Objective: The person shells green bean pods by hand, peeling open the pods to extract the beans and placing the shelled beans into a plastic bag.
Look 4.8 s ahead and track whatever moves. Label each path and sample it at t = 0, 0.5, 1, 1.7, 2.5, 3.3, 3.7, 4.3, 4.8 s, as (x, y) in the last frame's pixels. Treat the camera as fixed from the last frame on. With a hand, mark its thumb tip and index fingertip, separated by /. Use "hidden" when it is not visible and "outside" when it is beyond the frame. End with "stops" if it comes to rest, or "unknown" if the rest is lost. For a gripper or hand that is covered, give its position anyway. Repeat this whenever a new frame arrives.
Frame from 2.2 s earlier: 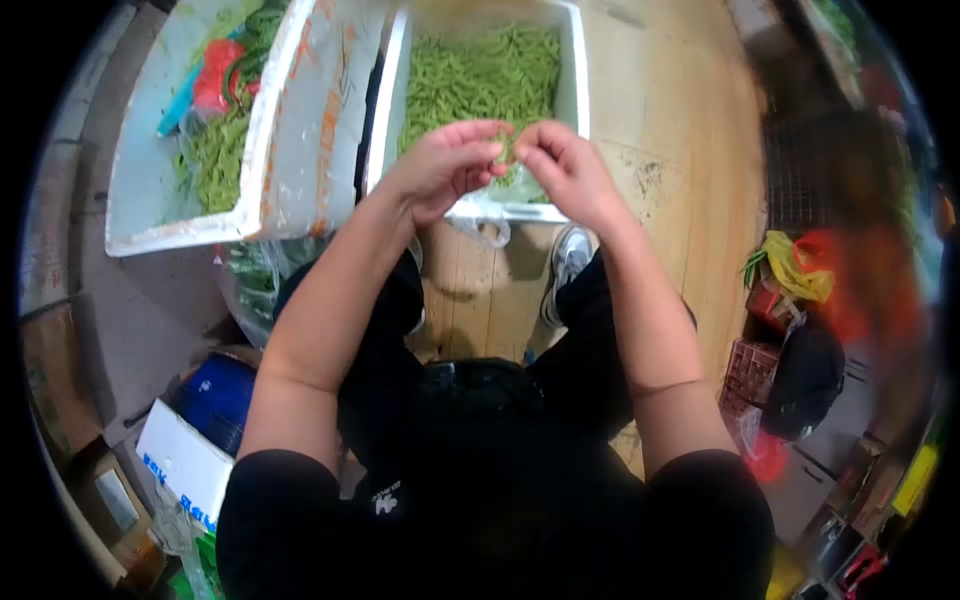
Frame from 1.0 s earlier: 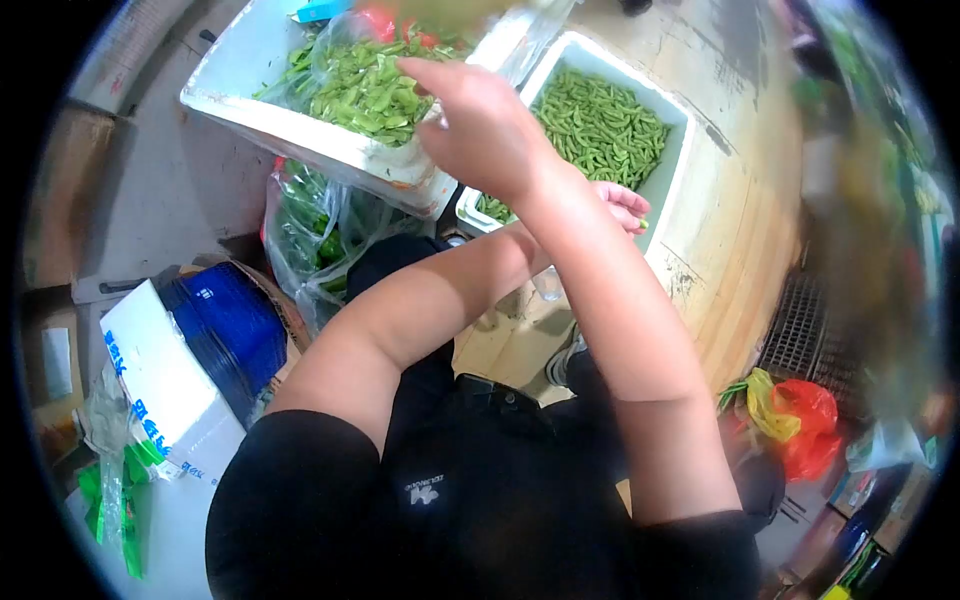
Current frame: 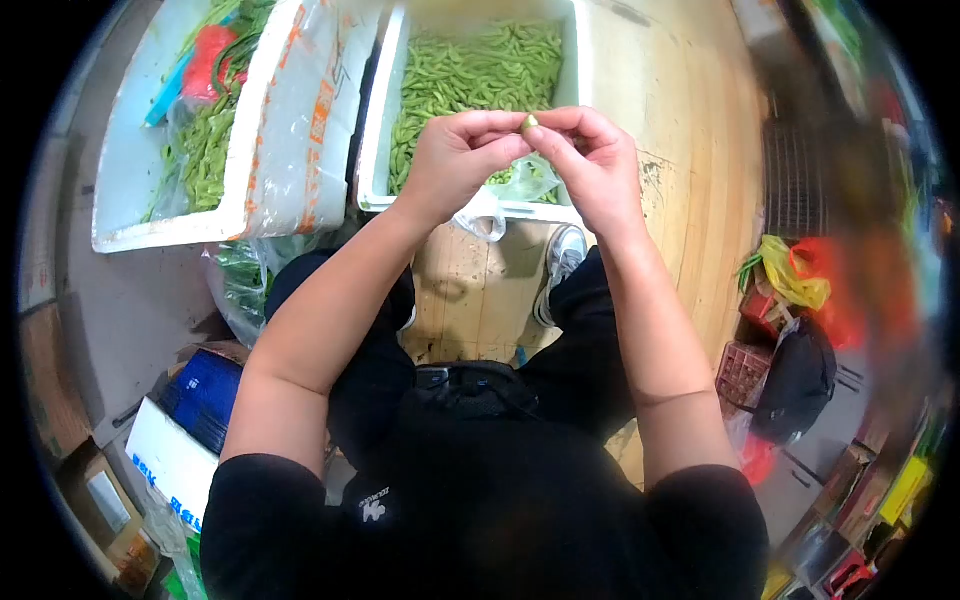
green bean pod: (530, 123) (537, 136) (538, 133) (543, 153) (553, 156) (534, 150) hidden hidden hidden
handful of shelled beans: hidden hidden hidden hidden hidden hidden (609, 137) (629, 135) (645, 144)
left hand: (524, 142)/(528, 123) (540, 156)/(539, 150) (533, 152)/(538, 130) (534, 171)/(537, 155) (544, 166)/(552, 164) (524, 151)/(528, 157) (420, 95)/(422, 72) (358, 69)/(367, 38) (433, 124)/(437, 119)
right hand: (537, 131)/(536, 123) (554, 135)/(542, 129) (550, 139)/(543, 126) (552, 156)/(543, 147) (564, 155)/(559, 149) (542, 156)/(540, 140) (618, 130)/(606, 117) (654, 117)/(633, 101) (679, 131)/(657, 112)

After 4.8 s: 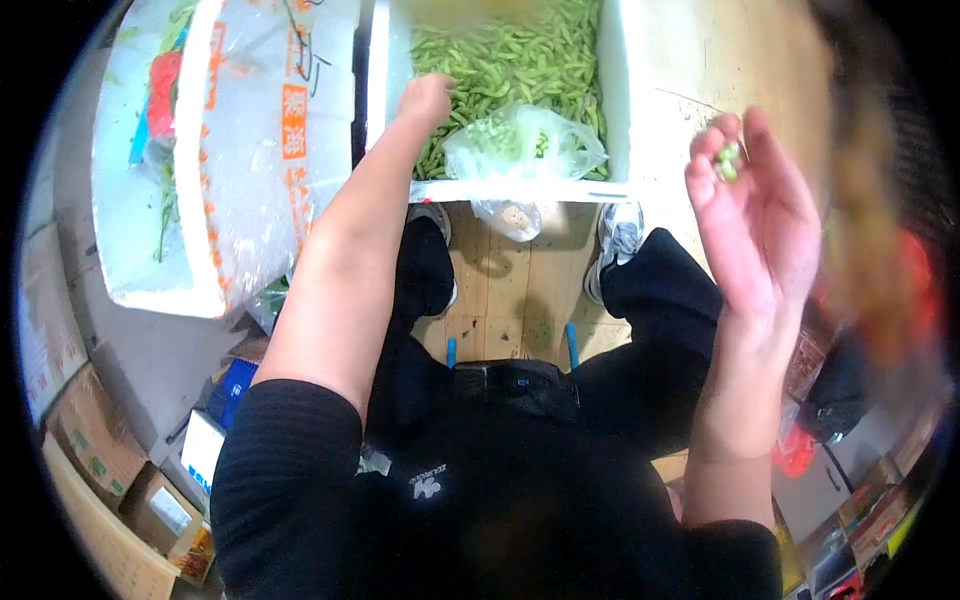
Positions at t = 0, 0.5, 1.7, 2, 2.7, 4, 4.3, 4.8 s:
green bean pod: hidden hidden hidden (511, 201) (522, 179) (511, 176) (512, 182) (522, 194)
handful of shelled beans: (727, 160) (688, 161) hidden hidden hidden hidden (584, 192) (582, 199)
left hand: (444, 92)/(449, 84) (444, 106)/(445, 102) (520, 212)/(507, 212) (507, 202)/(489, 195) (512, 179)/(527, 180) (513, 199)/(501, 170) (510, 201)/(499, 177) (513, 209)/(505, 188)
right hand: (779, 145)/(749, 112) (742, 140)/(712, 114) (534, 228)/(549, 213) (517, 209)/(536, 205) (540, 143)/(527, 127) (538, 179)/(526, 160) (534, 188)/(526, 166) (540, 201)/(534, 190)

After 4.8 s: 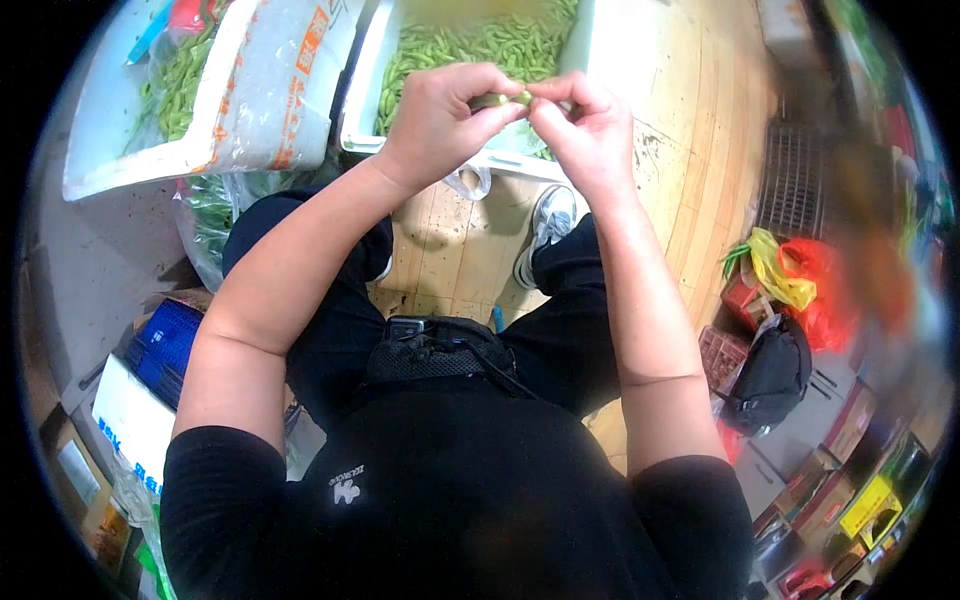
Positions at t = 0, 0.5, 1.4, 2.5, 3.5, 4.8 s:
green bean pod: (521, 99) (524, 101) (530, 99) (529, 90) stops
green bean pod: (485, 102) (484, 105) (483, 104) (484, 86) (484, 84) (475, 74)
left hand: (510, 110)/(508, 94) (522, 108)/(517, 99) (528, 115)/(524, 102) (526, 101)/(525, 84) (524, 97)/(521, 79) (512, 87)/(518, 81)

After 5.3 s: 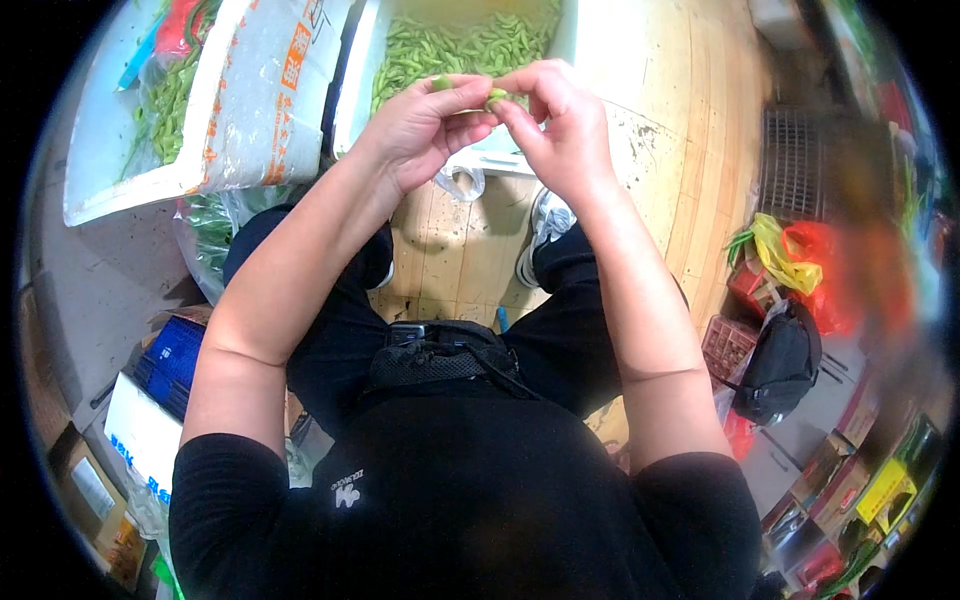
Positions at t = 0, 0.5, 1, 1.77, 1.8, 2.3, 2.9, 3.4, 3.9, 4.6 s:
clear plastic bag of beans: (492, 144) (492, 144) (492, 144) (479, 130) (476, 127) (490, 127) (456, 118) (475, 144) stops
green bean pod: (441, 84) (432, 79) (293, 32) (486, 179) (483, 178) hidden hidden (472, 180) (469, 110) (452, 75)
handful of shelled beans: hidden (537, 94) (559, 88) (598, 82) (602, 82) (602, 97) hidden hidden hidden hidden
left hand: (478, 84)/(487, 84) (472, 83)/(478, 78) (336, 29)/(349, 2) (497, 188)/(485, 184) (496, 189)/(484, 186) (471, 136)/(475, 141) (408, 65)/(430, 66) (481, 197)/(467, 193) (488, 124)/(483, 108) (448, 76)/(474, 79)
right hand: (505, 106)/(508, 88) (493, 104)/(503, 92) (572, 69)/(566, 65) (619, 57)/(603, 51) (624, 57)/(608, 50) (620, 70)/(609, 62) (508, 77)/(484, 84) (528, 41)/(516, 35) (491, 115)/(489, 97) (503, 95)/(503, 92)

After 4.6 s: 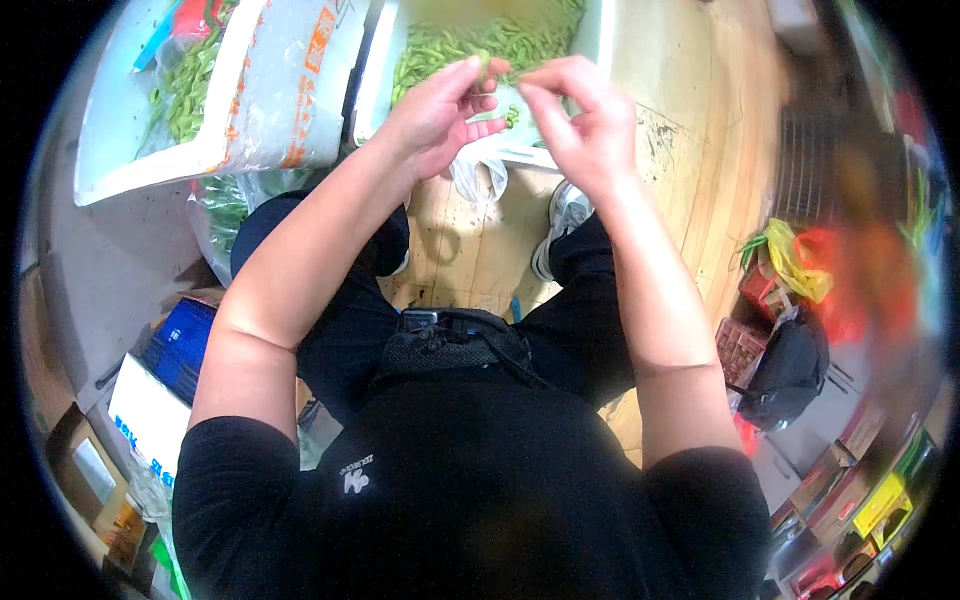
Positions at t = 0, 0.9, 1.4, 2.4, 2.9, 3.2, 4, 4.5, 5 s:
green bean pod: (482, 64) (523, 73) (516, 76) (505, 160) (484, 248) (478, 254) hidden hidden hidden
left hand: (477, 65)/(503, 69) (515, 99)/(519, 82) (516, 98)/(519, 91) (494, 169)/(497, 164) (481, 246)/(486, 256) (473, 243)/(479, 256) (458, 247)/(471, 249) (489, 266)/(501, 259) (490, 264)/(487, 236)
right hand: (535, 86)/(535, 83) (531, 82)/(520, 64) (526, 83)/(505, 63) (521, 171)/(509, 148) (493, 263)/(509, 256) (481, 264)/(493, 257) (481, 250)/(470, 241) (554, 238)/(533, 227) (500, 256)/(493, 240)

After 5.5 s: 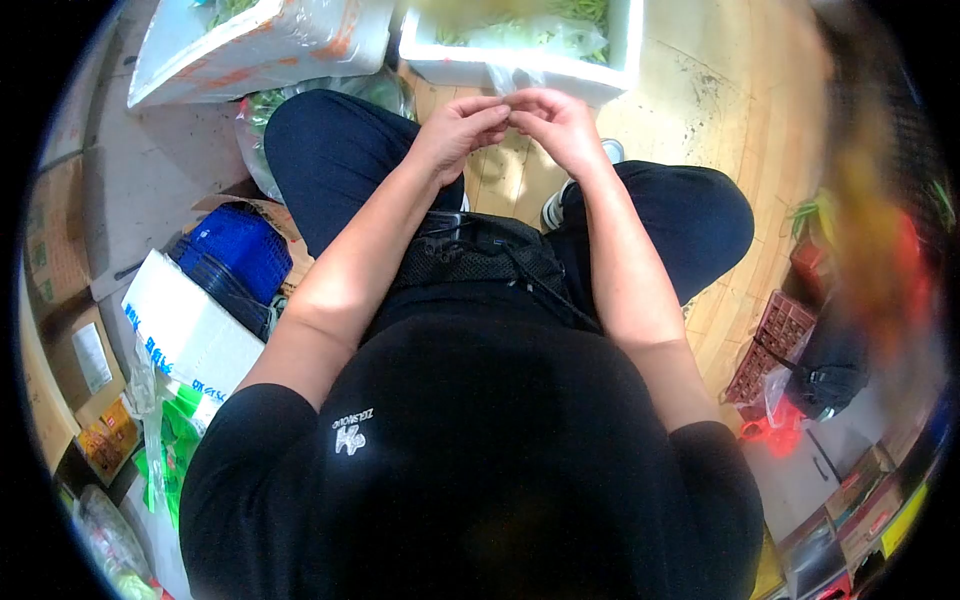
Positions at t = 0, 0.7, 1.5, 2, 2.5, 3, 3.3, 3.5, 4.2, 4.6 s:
green bean pod: hidden (505, 118) (509, 116) (507, 122) (504, 125) (466, 68) outside hidden hidden hidden
left hand: (502, 111)/(509, 104) (499, 115)/(506, 112) (497, 110)/(507, 106) (501, 115)/(503, 112) (498, 118)/(502, 116) (464, 51)/(473, 47) outside outside outside outside
right hand: (513, 116)/(506, 98) (508, 125)/(506, 110) (516, 118)/(508, 101) (512, 126)/(507, 110) (513, 124)/(508, 113) (533, 114)/(519, 105) (535, 117)/(521, 108) (537, 117)/(525, 111) (537, 114)/(521, 98) (505, 19)/outside

